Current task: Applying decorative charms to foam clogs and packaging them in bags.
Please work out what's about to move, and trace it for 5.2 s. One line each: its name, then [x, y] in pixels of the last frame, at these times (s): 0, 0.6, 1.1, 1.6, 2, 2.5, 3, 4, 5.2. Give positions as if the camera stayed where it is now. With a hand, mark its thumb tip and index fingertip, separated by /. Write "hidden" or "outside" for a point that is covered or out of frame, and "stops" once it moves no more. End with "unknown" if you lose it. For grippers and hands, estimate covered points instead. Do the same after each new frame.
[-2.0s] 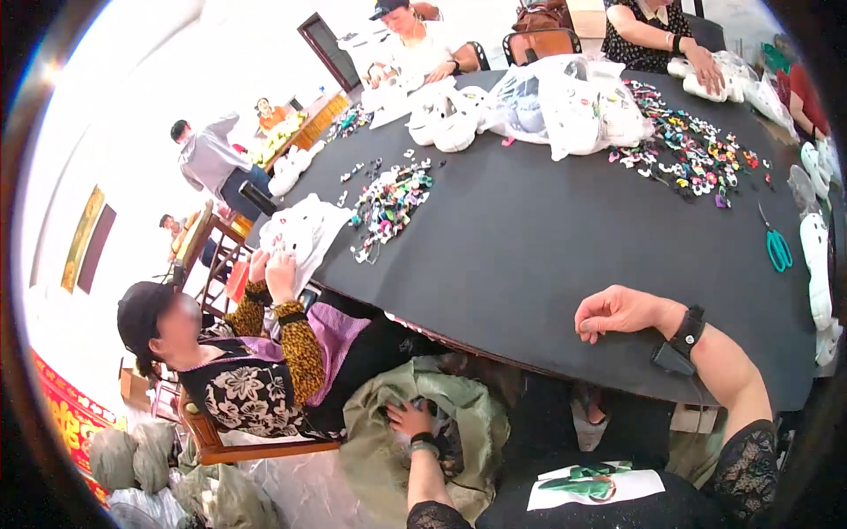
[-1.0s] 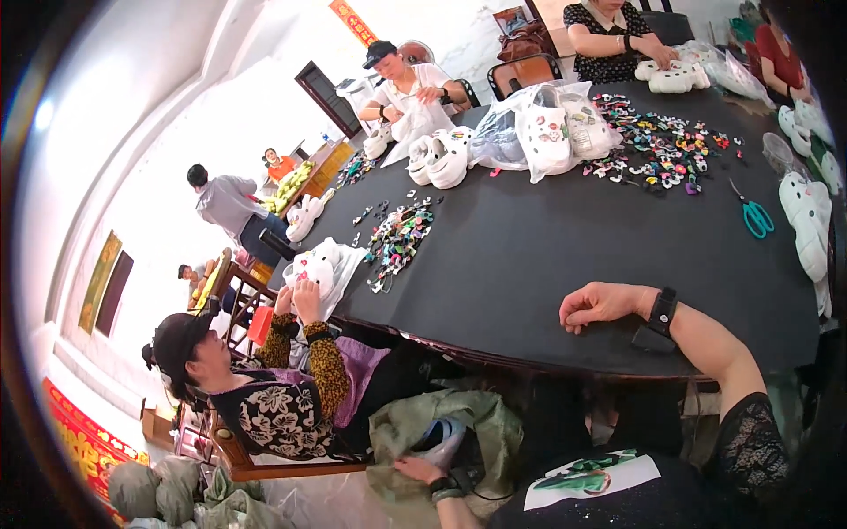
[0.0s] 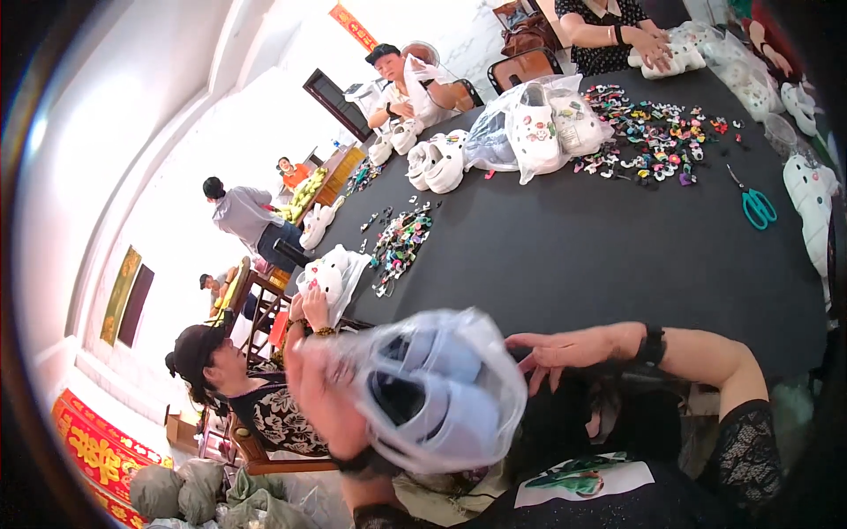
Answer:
light blue clog with green charms: [430, 413] [545, 268] [530, 262] [540, 265] [540, 268] [534, 257] [537, 261] [575, 328] [602, 404]
light blue clog with red charm: [439, 352] [550, 224] [547, 223] [558, 223] [559, 225] [550, 219] [553, 215] [559, 265] [557, 330]
translucent plastic drawstring bag: [426, 386] [540, 243] [540, 249] [545, 251] [550, 259] [545, 251] [539, 251] [579, 296] [517, 278]
left hand: [312, 350]/[306, 329] [484, 263]/[490, 248] [576, 322]/[561, 323] [526, 319]/[541, 315] [558, 334]/[560, 341] [582, 335]/[578, 333] [586, 336]/[575, 340] [498, 275]/[505, 273] [488, 279]/[496, 274]
right hand: [528, 350]/[505, 353] [584, 223]/[571, 223] [606, 212]/[610, 210] [577, 216]/[585, 232] [577, 261]/[575, 233] [558, 256]/[579, 238] [568, 245]/[578, 233] [617, 299]/[611, 279] [662, 339]/[666, 330]

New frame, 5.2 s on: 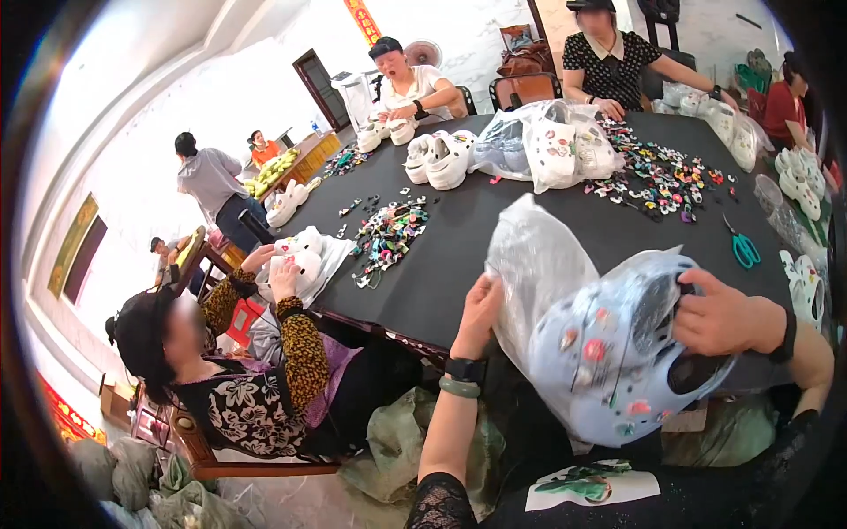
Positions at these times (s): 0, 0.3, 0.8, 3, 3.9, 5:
light blue clog with green charms: [648, 394] [660, 406] [655, 368] [628, 274] [628, 274] [611, 267]
light blue clog with red charm: [611, 324] [587, 340] [574, 302] [622, 217] stops
translucent plastic drawstring bag: [545, 278] [536, 308] [526, 304] [464, 390] [609, 366] [662, 298]
left hand: [503, 279]/[509, 274] [414, 281]/[432, 279] [450, 295]/[454, 289] [418, 440]/[417, 406] [613, 398]/[622, 347] [648, 320]/[653, 293]
right hand: [685, 339]/[690, 331] [673, 355]/[677, 347] [664, 319]/[667, 313] [528, 381]/[496, 350] [606, 415]/[611, 357] [643, 262]/[640, 241]

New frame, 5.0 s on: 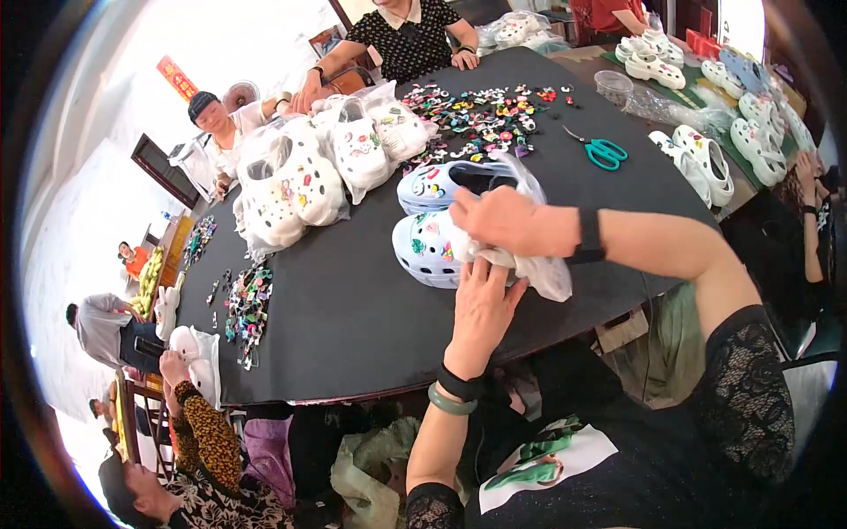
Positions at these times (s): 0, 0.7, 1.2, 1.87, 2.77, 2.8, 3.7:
light blue clog with green charms: [447, 251] [445, 251] [441, 249] [447, 248] [413, 285] [407, 291] [396, 267]
light blue clog with red charm: [457, 184] [457, 184] [457, 184] [452, 178] [490, 236] [485, 246] [454, 278]
translucent plastic drawstring bag: [523, 254] [500, 239] [497, 238] [508, 236] [407, 281] [401, 287] [393, 297]
left hand: [518, 283]/[508, 256] [525, 273]/[515, 254] [511, 261]/[509, 250] [520, 265]/[513, 248] [419, 301]/[424, 284] [409, 304]/[411, 288] [430, 344]/[392, 299]
right hand: [485, 226]/[472, 207] [479, 226]/[462, 207] [487, 234]/[470, 203] [486, 213]/[465, 191] [512, 262]/[515, 237] [510, 274]/[511, 248] [480, 205]/[481, 204]

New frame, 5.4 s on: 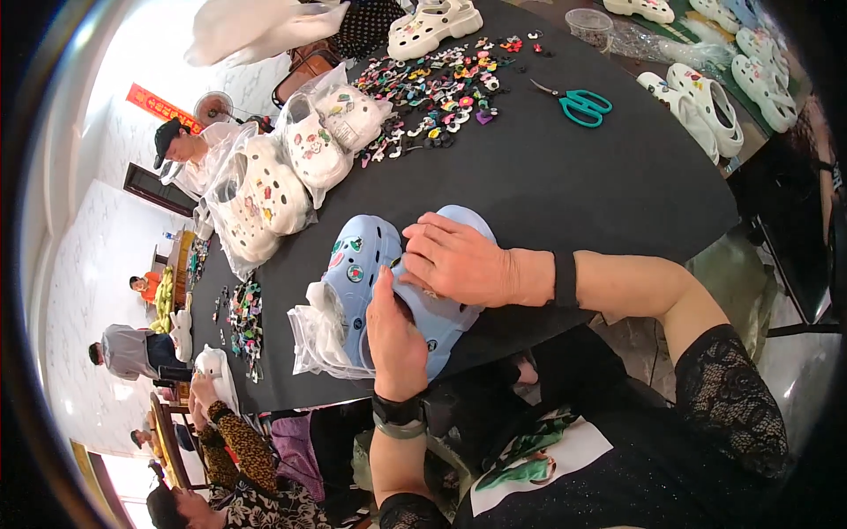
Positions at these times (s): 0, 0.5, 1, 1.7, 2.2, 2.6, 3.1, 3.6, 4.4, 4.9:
light blue clog with red charm: [443, 298] [444, 295] [443, 297] [444, 299] [432, 302] [435, 306] [438, 302] [440, 301] [423, 304] [432, 290]
left hand: [403, 289]/[399, 266] [388, 270]/[399, 257] [412, 284]/[410, 255] [398, 256]/[428, 249] [409, 245]/[451, 255] [390, 260]/[433, 256] [379, 274]/[401, 259] [387, 290]/[392, 275] [479, 280]/[440, 270] [451, 300]/[421, 300]
right hand: [411, 279]/[415, 260] [405, 267]/[427, 263] [402, 246]/[412, 229] [418, 244]/[417, 240] [425, 241]/[418, 238] [428, 268]/[411, 249] [409, 286]/[406, 262] [409, 289]/[401, 262] [445, 275]/[420, 249] [433, 260]/[413, 240]

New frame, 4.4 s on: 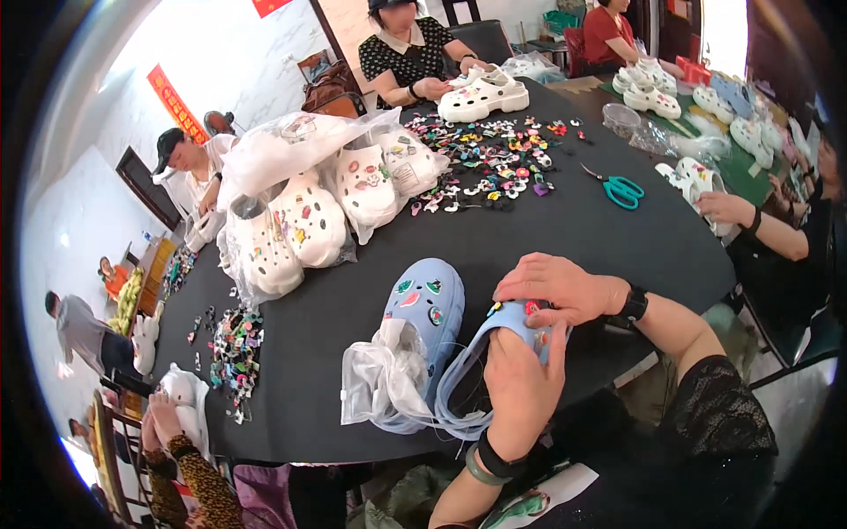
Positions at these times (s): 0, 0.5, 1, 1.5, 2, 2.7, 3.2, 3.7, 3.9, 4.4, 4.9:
light blue clog with green charms: [418, 324] [418, 324] [418, 324] [418, 324] [418, 324] [418, 324] [418, 324] [418, 324] [418, 324] [418, 324] [460, 345]
light blue clog with red charm: [500, 354] [514, 339] [495, 347] [526, 299] [501, 331] [535, 345] [542, 353] [541, 353] [539, 359] [532, 361] [538, 365]
translucent plastic drawstring bag: [386, 376] [386, 376] [386, 376] [386, 376] [386, 376] [386, 376] [386, 376] [386, 376] [386, 376] [386, 376] [447, 393]
left hand: [561, 330]/[520, 321] [541, 347]/[511, 347] [725, 502]/[748, 468] [463, 454]/[435, 430] [365, 371]/[366, 354] [410, 390]/[421, 383] [423, 395]/[432, 389] [420, 391]/[427, 395] [427, 397]/[431, 386] [415, 397]/[421, 393] [423, 404]/[387, 366]
right hand: [527, 326]/[502, 299] [514, 311]/[491, 291] [524, 293]/[499, 277] [535, 260]/[513, 250] [535, 266]/[514, 252] [550, 278]/[522, 267] [540, 285]/[527, 283] [541, 281]/[527, 282] [541, 288]/[524, 287] [532, 292]/[514, 293] [542, 299]/[520, 301]

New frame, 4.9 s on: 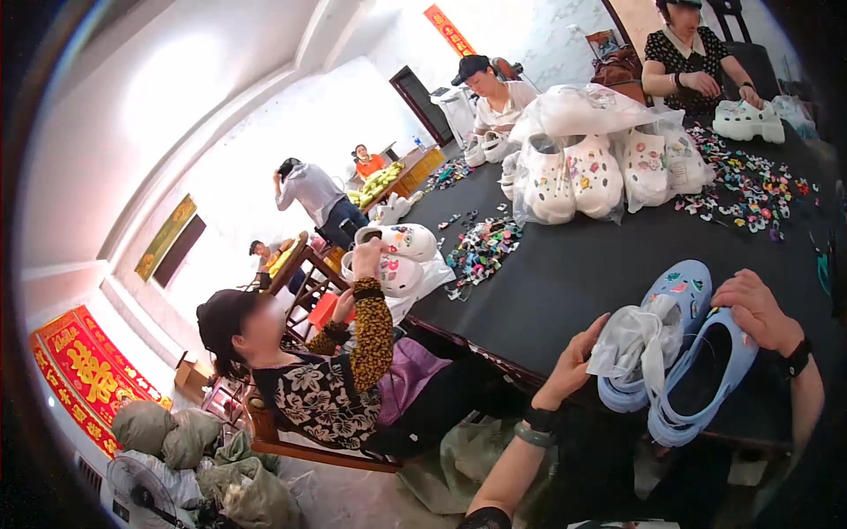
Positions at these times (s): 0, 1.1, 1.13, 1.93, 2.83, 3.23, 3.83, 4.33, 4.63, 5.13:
light blue clog with red charm: [704, 373] [714, 376] [714, 376] [714, 377] [713, 378] [714, 378] [722, 382] stops
translucent plastic drawstring bag: [637, 345] [652, 350] [651, 350] [650, 352] [650, 353] [651, 356] [661, 358] stops
left hand: [609, 356]/[603, 313] [638, 418]/[639, 346] [637, 422]/[638, 348] [640, 424]/[639, 346] [643, 421]/[641, 341] [650, 426]/[644, 347] [665, 427]/[650, 351] [654, 429]/[643, 359] stops

